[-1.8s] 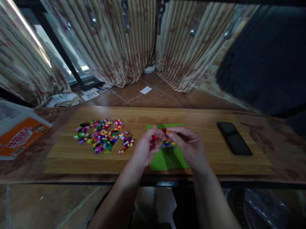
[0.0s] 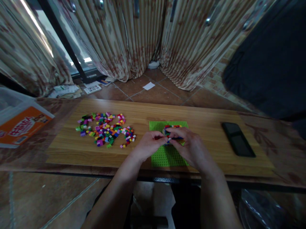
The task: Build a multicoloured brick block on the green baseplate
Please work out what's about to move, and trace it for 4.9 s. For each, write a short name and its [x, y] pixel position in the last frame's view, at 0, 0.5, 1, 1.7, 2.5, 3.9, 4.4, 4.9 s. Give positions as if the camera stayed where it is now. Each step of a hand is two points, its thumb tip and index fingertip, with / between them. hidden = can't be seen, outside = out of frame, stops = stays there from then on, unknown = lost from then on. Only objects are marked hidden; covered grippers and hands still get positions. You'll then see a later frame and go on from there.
left hand: [170, 139]/[168, 144] [168, 139]/[167, 143] [170, 139]/[168, 144] [167, 139]/[168, 142] [165, 130]/[164, 137] [173, 138]/[168, 142] [153, 116]/[166, 124] [152, 117]/[166, 123]
right hand: [171, 140]/[164, 131] [173, 138]/[166, 132] [171, 138]/[165, 131] [171, 138]/[167, 138] [186, 128]/[184, 128] [178, 129]/[175, 129] [169, 134]/[165, 131] [161, 135]/[158, 134]

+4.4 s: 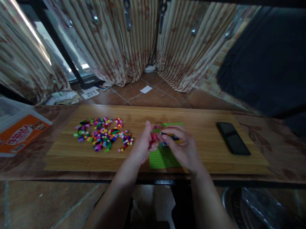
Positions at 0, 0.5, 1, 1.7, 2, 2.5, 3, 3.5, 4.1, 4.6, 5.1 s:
red brick: [154, 137] [154, 136] [162, 134] [146, 124] [148, 124] [145, 130] hidden hidden hidden hidden hidden
small red-orange brick: [150, 146] [151, 145] [149, 143] [147, 139] [145, 142] [171, 134] [167, 138] [167, 139] hidden hidden hidden
left hand: [149, 119]/[162, 127] [147, 121]/[162, 126] [163, 133]/[162, 140] [145, 123]/[152, 126] [148, 124]/[155, 126] [144, 129]/[145, 127] [164, 137]/[162, 140] [166, 141]/[165, 144] [165, 141]/[165, 144] [166, 140]/[164, 144] [167, 139]/[164, 144]
right hand: [165, 136]/[161, 134] [157, 138]/[154, 137] [163, 137]/[161, 135] [148, 142]/[145, 139] [147, 142]/[143, 143] [173, 134]/[171, 132] [170, 140]/[165, 135] [170, 141]/[163, 130] [170, 140]/[162, 130] [168, 140]/[163, 131] [169, 140]/[164, 132]

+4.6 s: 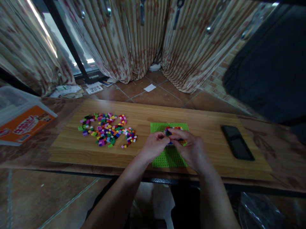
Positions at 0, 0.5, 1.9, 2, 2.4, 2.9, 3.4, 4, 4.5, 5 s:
red brick: hidden hidden hidden hidden hidden [156, 132] [165, 134] [188, 133] [174, 135] [175, 134]
left hand: [170, 139]/[168, 143] [172, 138]/[168, 143] [172, 140]/[169, 143] [173, 139]/[170, 142] [174, 138]/[169, 142] [143, 116]/[161, 118] [150, 118]/[168, 119] [170, 132]/[169, 134] [175, 134]/[174, 137] [176, 137]/[177, 138]
right hand: [173, 139]/[168, 130] [174, 139]/[169, 131] [174, 137]/[174, 127] [174, 137]/[174, 127] [177, 135]/[178, 125] [177, 136]/[174, 131] [165, 138]/[165, 134] [185, 135]/[189, 133] [177, 138]/[175, 134] [178, 136]/[174, 132]

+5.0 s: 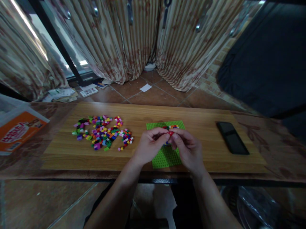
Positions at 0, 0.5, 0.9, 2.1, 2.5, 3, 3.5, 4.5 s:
red brick: [171, 134] [169, 140] stops
small white brick: hidden hidden hidden hidden hidden [129, 143] [131, 143] [174, 138]
left hand: [171, 136]/[172, 137] [167, 143]/[168, 144] [167, 141]/[166, 147] [169, 139]/[166, 146] [131, 115]/[133, 123] [102, 117]/[106, 119] [107, 118]/[112, 119] [163, 132]/[163, 135]
right hand: [174, 136]/[169, 131] [173, 144]/[169, 142] [171, 143]/[168, 142] [188, 129]/[188, 129] [154, 143]/[150, 142] [132, 145]/[128, 145] [133, 143]/[131, 145] [176, 140]/[174, 140]

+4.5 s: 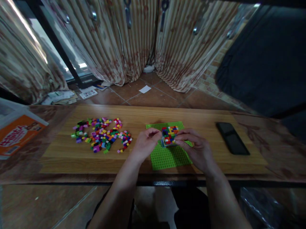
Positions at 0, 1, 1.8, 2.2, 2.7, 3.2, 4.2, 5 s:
small white brick: [174, 140] hidden [169, 142] [170, 144] [175, 138] [172, 142] [178, 160] [171, 141]
left hand: [163, 134]/[163, 136] [166, 139]/[165, 139] [169, 143]/[166, 140] [169, 145]/[166, 140] [169, 145]/[165, 134] [170, 144]/[165, 131] [166, 145]/[163, 132] [166, 143]/[164, 132]
right hand: [176, 141]/[174, 141] [170, 143]/[169, 146] [171, 142]/[168, 143] [171, 144]/[167, 143] [176, 139]/[174, 139] [175, 142]/[171, 142] [181, 162]/[177, 163] [174, 143]/[169, 136]

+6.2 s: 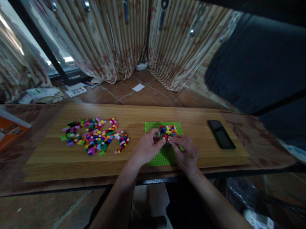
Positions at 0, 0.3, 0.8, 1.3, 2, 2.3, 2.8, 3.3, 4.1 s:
left hand: [165, 140]/[161, 131] [166, 139]/[161, 131] [166, 138]/[162, 130] [167, 138]/[163, 130] [167, 138]/[163, 131] [167, 138]/[163, 132] [165, 137]/[162, 131] [158, 129]/[159, 127] [168, 127]/[162, 124]
right hand: [171, 142]/[168, 141] [171, 143]/[169, 141] [172, 141]/[171, 138] [174, 142]/[169, 138] [172, 140]/[170, 134] [170, 139]/[171, 133] [177, 136]/[179, 129] [176, 124]/[169, 123] [183, 122]/[173, 123]

